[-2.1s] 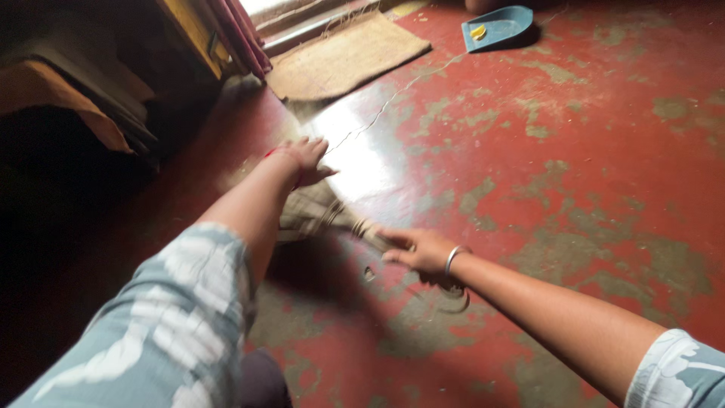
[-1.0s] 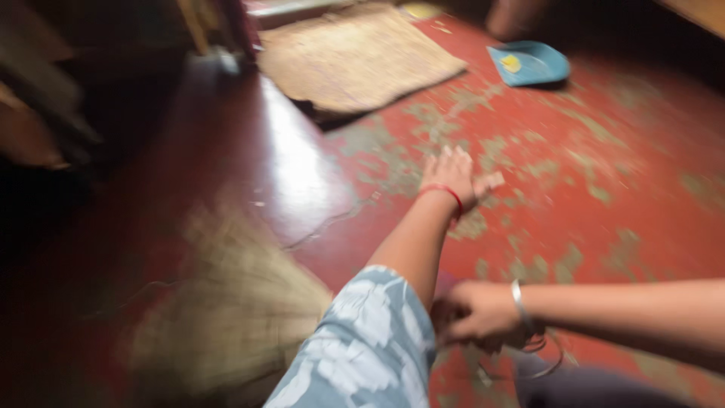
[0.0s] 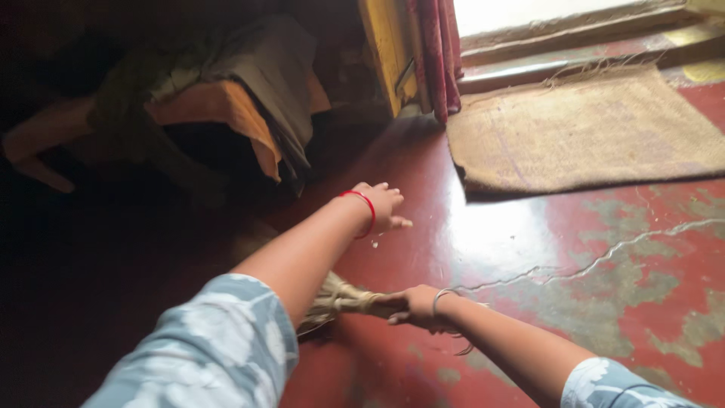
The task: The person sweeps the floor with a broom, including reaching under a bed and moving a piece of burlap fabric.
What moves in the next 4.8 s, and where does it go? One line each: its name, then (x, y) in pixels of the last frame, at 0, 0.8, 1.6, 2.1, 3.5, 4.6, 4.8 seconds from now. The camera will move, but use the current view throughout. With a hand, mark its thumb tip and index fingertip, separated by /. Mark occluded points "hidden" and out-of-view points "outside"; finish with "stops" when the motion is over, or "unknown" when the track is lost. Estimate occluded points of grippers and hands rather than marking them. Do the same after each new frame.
straw hand broom: (319, 299) (392, 213) stops
brown burlap sack: (578, 130) (578, 130) (561, 157) (548, 183) (546, 177) outside outside
left hand: (408, 227)/(398, 203) (474, 196)/(461, 189) (509, 208)/(497, 198) (441, 209)/(440, 188) (431, 162)/(440, 156) (606, 45)/(610, 42) (631, 70)/(629, 62)
right hand: (389, 325)/(376, 298) (509, 278)/(512, 252) (551, 289)/(566, 254) (607, 251)/(615, 219) (671, 193)/(667, 184) outside outside

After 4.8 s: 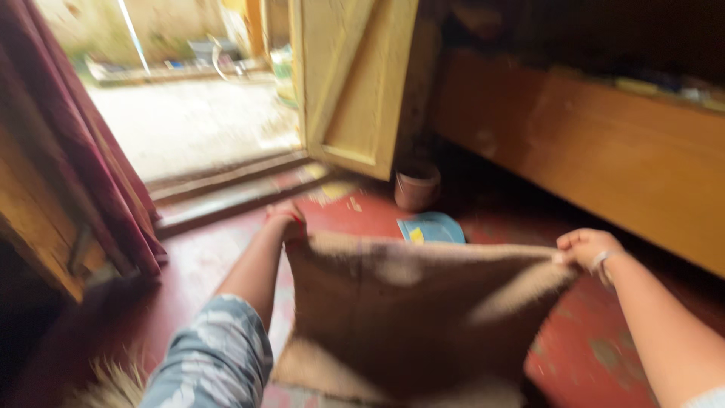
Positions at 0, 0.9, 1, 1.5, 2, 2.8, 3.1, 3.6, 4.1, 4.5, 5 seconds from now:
brown burlap sack: (413, 317) (413, 321) (418, 300) (449, 283) (452, 260) (462, 262) (467, 259) (448, 253) (446, 222) (465, 215) (449, 291)
left hand: (302, 235)/(298, 226) (307, 216)/(305, 203) (303, 186)/(302, 184) (338, 190)/(334, 168) (346, 186)/(333, 171) (472, 150)/(457, 159) (501, 158)/(488, 165) (468, 163)/(461, 153) (407, 114)/(404, 112) (404, 202)/(403, 203) (395, 234)/(381, 234)
right hand: (553, 260)/(556, 247) (561, 256)/(567, 248) (586, 228)/(589, 219) (639, 229)/(639, 225) (629, 223)/(639, 221) (515, 161)/(521, 168) (517, 139)/(500, 149) (532, 251)/(530, 210) (550, 169)/(557, 137) (523, 209)/(513, 206) (505, 265)/(518, 247)

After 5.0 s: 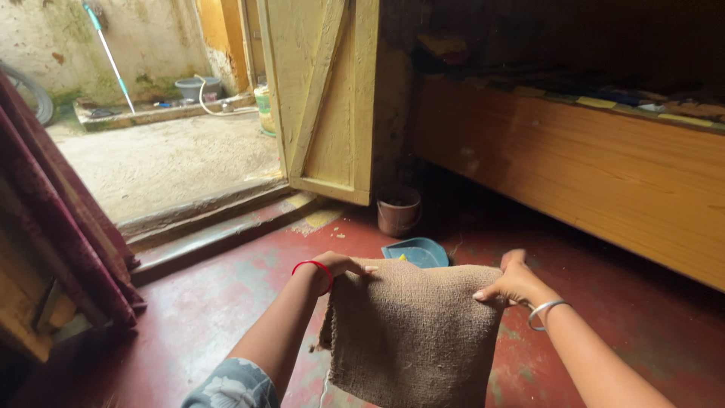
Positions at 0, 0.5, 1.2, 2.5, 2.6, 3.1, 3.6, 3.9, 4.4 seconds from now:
straw hand broom: hidden outside outside outside outside outside outside (104, 389) outside
brown burlap sack: (413, 331) (382, 328) (222, 355) outside outside outside outside stops
left hand: (366, 269)/(354, 268) (328, 321)/(321, 284) (211, 331)/(210, 315) outside outside outside outside outside outside
right hand: (478, 293)/(493, 273) (433, 297)/(438, 273) (265, 311)/(266, 261) outside outside outside outside outside/(157, 400) outside

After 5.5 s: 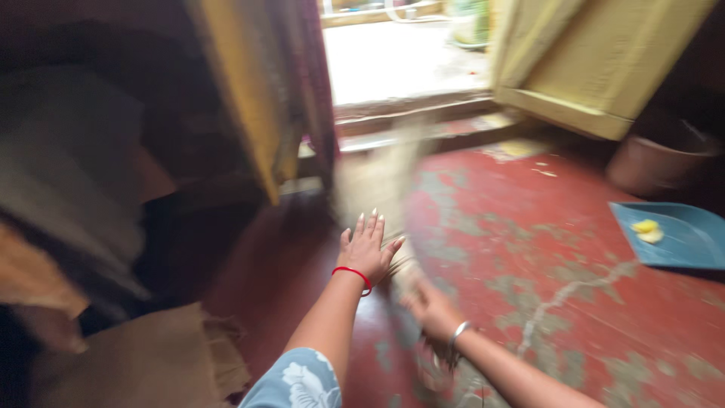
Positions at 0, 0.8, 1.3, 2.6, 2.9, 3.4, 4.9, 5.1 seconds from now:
straw hand broom: (391, 232) (437, 344) (564, 255) (625, 324) outside (448, 335) (233, 316) (373, 265)
left hand: (399, 243)/(379, 218) (499, 282)/(482, 243) (524, 307)/(525, 257) (596, 355)/(611, 305) (565, 346)/(571, 298) (516, 291)/(511, 244) (341, 273)/(365, 244) (345, 272)/(366, 246)
right hand: (406, 301)/(416, 287) outside/(508, 371) (614, 376)/(621, 334) outside outside outside/(539, 389) (355, 376)/(341, 348) (427, 317)/(425, 303)

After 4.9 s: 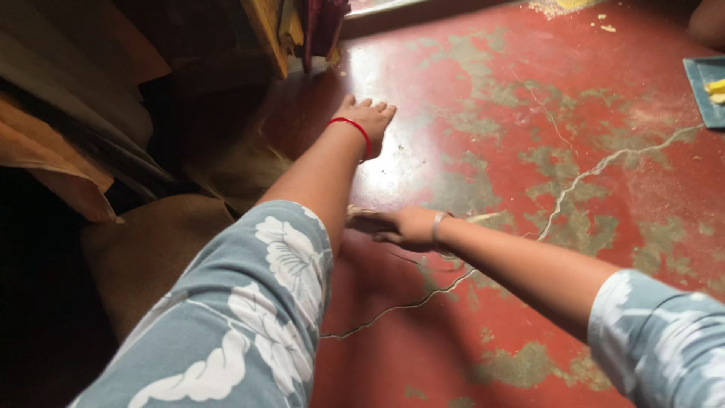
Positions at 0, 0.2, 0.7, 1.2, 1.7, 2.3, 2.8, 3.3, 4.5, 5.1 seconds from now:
straw hand broom: (258, 181) (398, 130) (332, 194) (506, 120) (537, 158) (538, 244) (405, 332) outside outside outside
left hand: (365, 136)/(390, 104) (370, 133)/(391, 106) (436, 123)/(458, 92) (474, 121)/(510, 93) (495, 158)/(497, 116) (689, 244)/(665, 210) outside outside outside outside
right hand: (385, 233)/(369, 211) (456, 179)/(453, 168) (487, 253)/(471, 216) (575, 220)/(594, 174) (604, 234)/(616, 212) (724, 379)/outside outside outside outside outside

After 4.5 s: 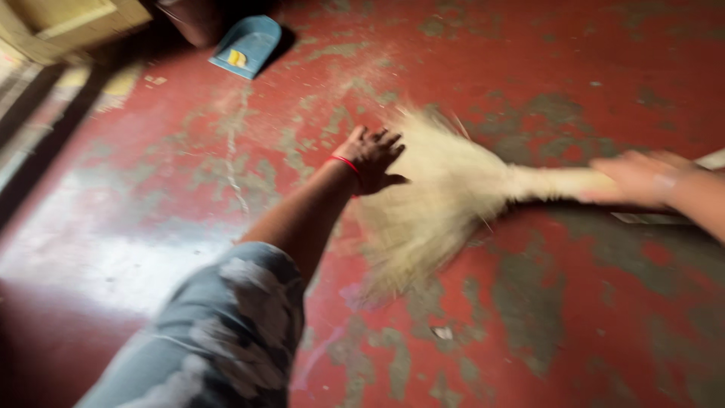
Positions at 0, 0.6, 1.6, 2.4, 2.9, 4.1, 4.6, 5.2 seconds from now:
straw hand broom: (470, 187) (493, 224) (580, 213) (531, 70) (531, 198) (564, 179) outside (515, 114)
left hand: (406, 182)/(402, 143) (431, 184)/(428, 175) (499, 248)/(511, 220) (505, 117)/(488, 99) (520, 257)/(482, 218) (521, 236)/(509, 233) (690, 208)/(676, 201) (513, 128)/(511, 118)
right hand: (583, 197)/(596, 181) (625, 237)/(636, 215) (520, 76)/(534, 70) (536, 120)/(547, 118) (555, 220)/(569, 216) (605, 202)/(611, 183) (547, 260)/(553, 225) (606, 247)/(644, 198)

